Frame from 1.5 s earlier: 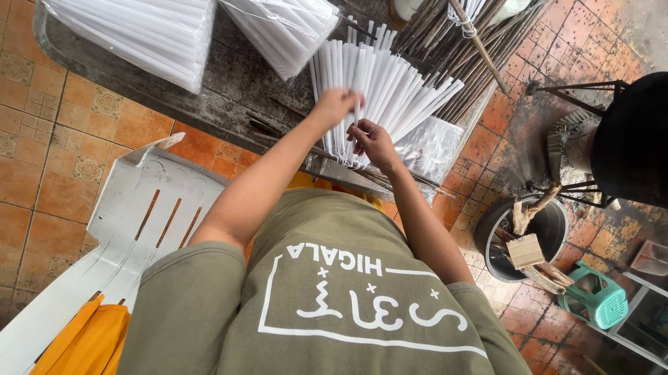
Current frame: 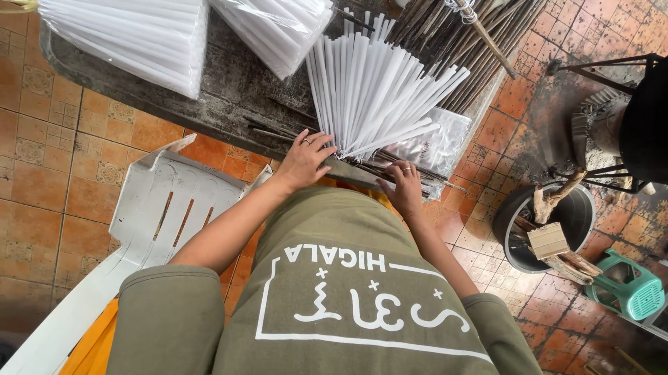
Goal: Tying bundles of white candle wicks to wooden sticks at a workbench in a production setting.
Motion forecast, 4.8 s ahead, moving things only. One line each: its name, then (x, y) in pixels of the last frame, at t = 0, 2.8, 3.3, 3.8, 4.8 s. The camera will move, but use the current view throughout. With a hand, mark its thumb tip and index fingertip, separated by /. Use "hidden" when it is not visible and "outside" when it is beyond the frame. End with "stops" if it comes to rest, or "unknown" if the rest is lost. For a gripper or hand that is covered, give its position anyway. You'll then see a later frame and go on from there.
wooden stick with hanging white candles: hidden (409, 83) (396, 42) (387, 30) (359, 73)
right hand: (380, 180)/(387, 174) (433, 161)/(373, 131) (402, 139)/(389, 117) (397, 151)/(385, 144) (376, 154)/(359, 134)

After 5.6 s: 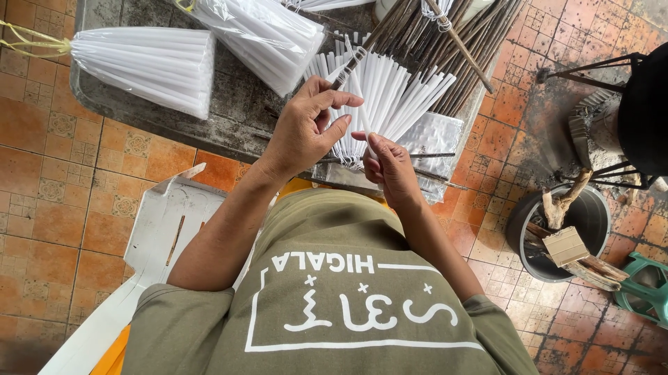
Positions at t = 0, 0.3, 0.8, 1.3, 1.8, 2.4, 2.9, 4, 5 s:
left hand: (348, 119)/(359, 102) (355, 112)/(353, 63) (372, 103)/(348, 41) (378, 104)/(359, 44) (378, 98)/(356, 40) (373, 100)/(348, 42) (377, 97)/(356, 42) (357, 51)/(348, 44) (353, 59)/(349, 51)
right hand: (373, 136)/(356, 134) (385, 136)/(353, 125) (382, 144)/(353, 127) (432, 211)/(456, 211) (386, 163)/(365, 153) (382, 151)/(363, 154) (403, 155)/(376, 147) (379, 170)/(360, 159) (372, 164)/(354, 152)

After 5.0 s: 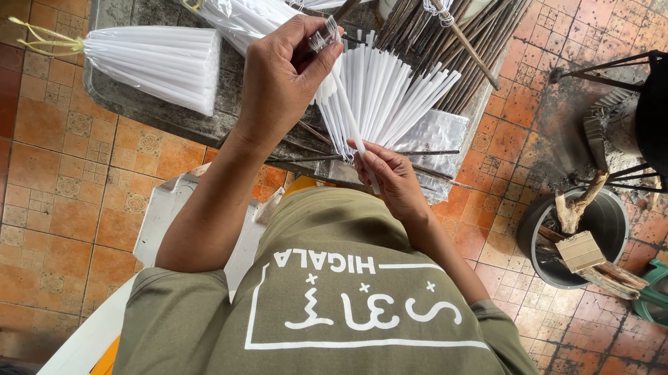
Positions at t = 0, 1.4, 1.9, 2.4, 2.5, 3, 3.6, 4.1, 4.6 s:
wooden stick with hanging white candles: (332, 63) (389, 52) (353, 49) (361, 59) (362, 62) (328, 48) (340, 51) (332, 38) (385, 51)
left hand: (340, 45)/(336, 37) (386, 62)/(403, 5) (354, 42)/(370, 3) (361, 65)/(376, 22) (362, 69)/(378, 27) (321, 22)/(319, 42) (340, 42)/(352, 6) (334, 32)/outside (383, 65)/(405, 18)
right hand: (365, 156)/(349, 144) (356, 112)/(362, 106) (376, 143)/(355, 136) (371, 138)/(351, 147) (372, 137)/(350, 149) (376, 153)/(354, 155) (367, 143)/(360, 171) (445, 149)/(436, 162) (340, 119)/(361, 83)

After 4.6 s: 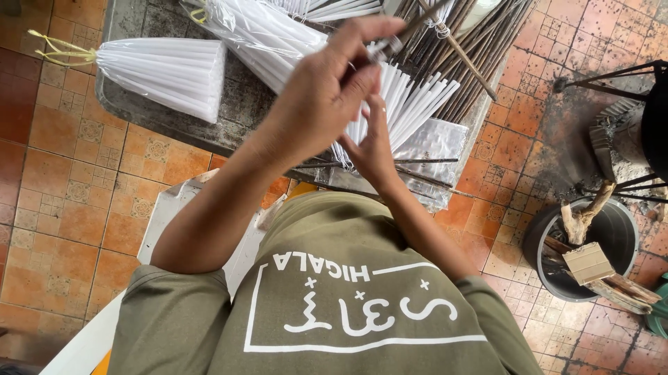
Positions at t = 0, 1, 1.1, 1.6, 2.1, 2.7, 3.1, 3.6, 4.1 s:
wooden stick with hanging white candles: (378, 60) (338, 96) (338, 99) (345, 105) (350, 85) (354, 103) (388, 90) (377, 90) (345, 77)
left hand: (377, 74)/(396, 30) (320, 35)/(344, 34) (321, 37)/(344, 35) (330, 47)/(355, 45) (353, 70)/(357, 36) (329, 115)/(349, 81) (331, 103)/(346, 67) (330, 90)/(341, 71) (307, 87)/(322, 69)
right hand: (340, 126)/(360, 91) (337, 164)/(337, 146) (335, 169)/(334, 151) (336, 172)/(332, 154) (344, 171)/(351, 156) (355, 108)/(351, 102) (381, 124)/(370, 111) (379, 126)/(376, 119) (369, 169)/(375, 163)

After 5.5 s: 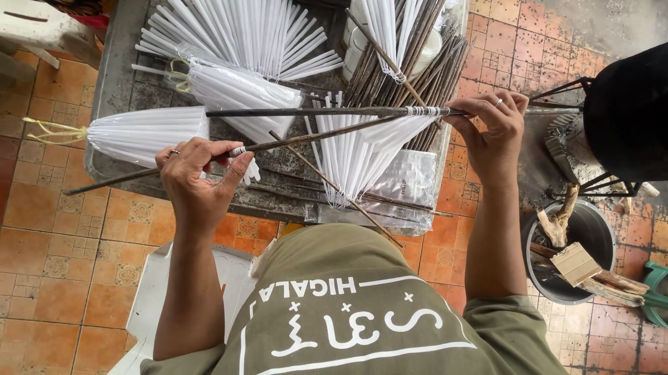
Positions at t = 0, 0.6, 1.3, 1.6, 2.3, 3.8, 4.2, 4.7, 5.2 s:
wooden stick with hanging white candles: (245, 154) (280, 147) (337, 159) (338, 152) (340, 125) (342, 105) (355, 90) (308, 138) (317, 167)
dark wooden stick strung with candles: (391, 111) (357, 132) (394, 167) (484, 92) (423, 66) hidden hidden hidden hidden
light brown stick with small candle bundle: (397, 71) (397, 71) (397, 71) (397, 71) (397, 71) (481, 135) (428, 130) (506, 28) (408, 35)
left hand: (254, 149)/(242, 145) (285, 143)/(275, 140) (326, 169)/(322, 147) (329, 166)/(328, 147) (354, 156)/(354, 139) (366, 110)/(363, 106) (388, 87)/(379, 72) (307, 142)/(295, 126) (309, 183)/(310, 174)
right hand: (444, 112)/(450, 105) (437, 128)/(430, 119) (444, 183)/(445, 175) (469, 123)/(468, 121) (397, 93)/(401, 84) (507, 126)/(510, 120) (478, 152)/(477, 143) (533, 19)/(534, 18) (415, 56)/(417, 48)

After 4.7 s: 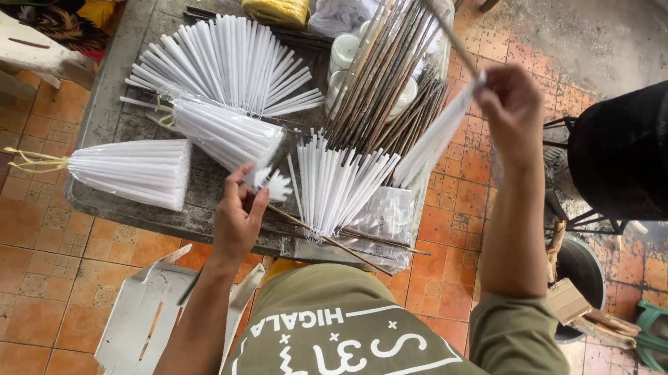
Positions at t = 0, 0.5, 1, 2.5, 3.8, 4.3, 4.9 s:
wooden stick with hanging white candles: (266, 185) (269, 217) (280, 213) (298, 220) (275, 238) (277, 233) (235, 254)
light brown stick with small candle bundle: (454, 94) (377, 85) (366, 102) (434, 166) (372, 207) (360, 209) (317, 172)
left hand: (265, 190)/(255, 172) (260, 233)/(262, 224) (267, 229)/(271, 219) (275, 238)/(280, 230) (262, 248)/(267, 239) (268, 245)/(271, 236) (224, 266)/(230, 252)
right hand: (477, 88)/(479, 86) (384, 104)/(386, 97) (375, 121)/(373, 109) (470, 193)/(475, 190) (363, 192)/(385, 178) (362, 210)/(375, 200) (346, 200)/(350, 195)

